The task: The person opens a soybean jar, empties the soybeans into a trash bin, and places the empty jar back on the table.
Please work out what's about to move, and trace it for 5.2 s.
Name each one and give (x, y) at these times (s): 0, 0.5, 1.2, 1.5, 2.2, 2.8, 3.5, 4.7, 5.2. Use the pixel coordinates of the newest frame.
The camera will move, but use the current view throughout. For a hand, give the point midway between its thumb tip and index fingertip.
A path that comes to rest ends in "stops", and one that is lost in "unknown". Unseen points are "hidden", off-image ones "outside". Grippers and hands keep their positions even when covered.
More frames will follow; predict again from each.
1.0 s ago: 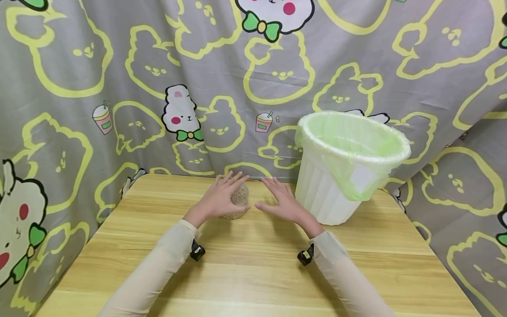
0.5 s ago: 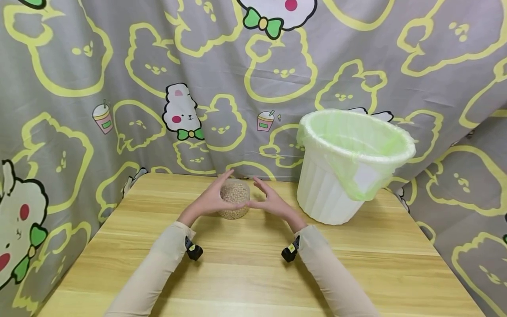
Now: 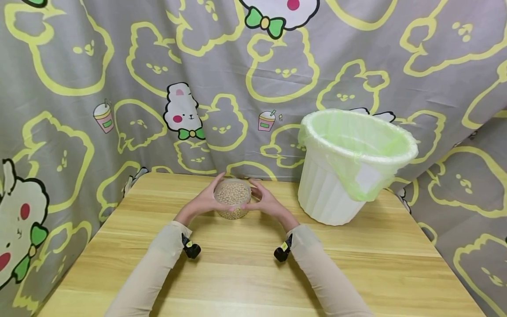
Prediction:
clear round plastic jar: (233, 199) (233, 200) (233, 200) (238, 198) (258, 166) (264, 166) (268, 169) stops
translucent round plastic lid: (233, 191) (232, 193) (233, 194) (238, 191) (259, 159) (265, 159) (270, 162) stops
left hand: (228, 190) (226, 198) (226, 203) (232, 200) (254, 165) (263, 168) (268, 169) stops
right hand: (246, 193) (241, 197) (241, 203) (244, 199) (267, 171) (272, 171) (274, 163) (274, 163) (279, 164)

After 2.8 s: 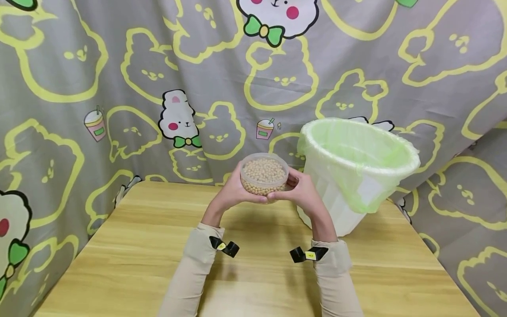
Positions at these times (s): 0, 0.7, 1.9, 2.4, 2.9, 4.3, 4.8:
clear round plastic jar: (264, 176) (268, 179) (269, 180) (268, 180) (266, 185) (229, 163) (232, 163)
translucent round plastic lid: (265, 169) (271, 172) (274, 172) (274, 173) (274, 176) (275, 192) (269, 219)
left hand: (262, 177) (268, 179) (269, 179) (269, 179) (269, 182) (228, 159) (231, 160)
right hand: (271, 181) (274, 172) (273, 172) (278, 174) (274, 176) (276, 193) (271, 219)

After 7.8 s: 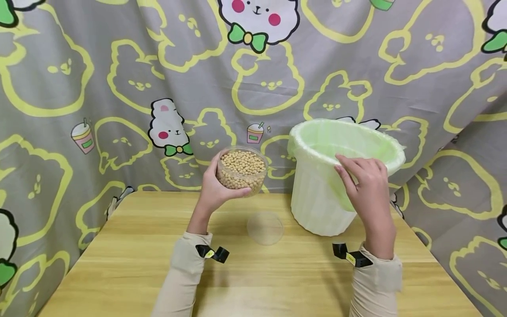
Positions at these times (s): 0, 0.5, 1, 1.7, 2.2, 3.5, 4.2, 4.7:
clear round plastic jar: (242, 171) (252, 149) (271, 128) (285, 122) (291, 120) (294, 118) stops
left hand: (239, 168) (249, 145) (269, 124) (287, 119) (292, 117) (297, 115) (299, 117) (301, 117)

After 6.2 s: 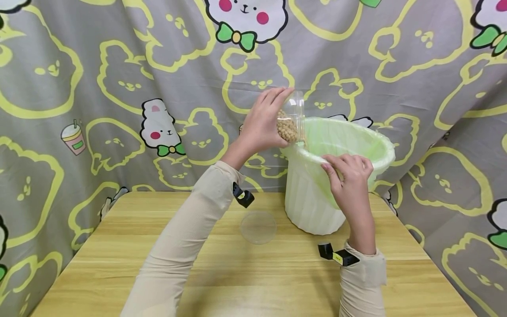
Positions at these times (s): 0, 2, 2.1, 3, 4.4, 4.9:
clear round plastic jar: (288, 117) (296, 117) (296, 117) (304, 120) (317, 123) (319, 125)
left hand: (292, 116) (298, 118) (299, 118) (309, 119) (313, 110) (315, 113)

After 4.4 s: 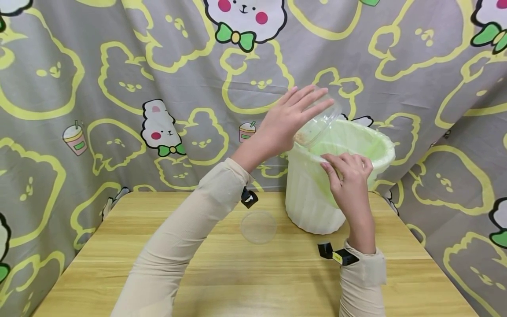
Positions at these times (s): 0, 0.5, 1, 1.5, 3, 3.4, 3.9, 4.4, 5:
clear round plastic jar: (316, 122) (318, 125) (318, 113) (317, 112) (306, 109) (281, 121) (239, 164) (224, 187) (218, 205)
left hand: (312, 110) (314, 112) (313, 102) (311, 101) (300, 107) (280, 124) (233, 163) (216, 185) (212, 202)

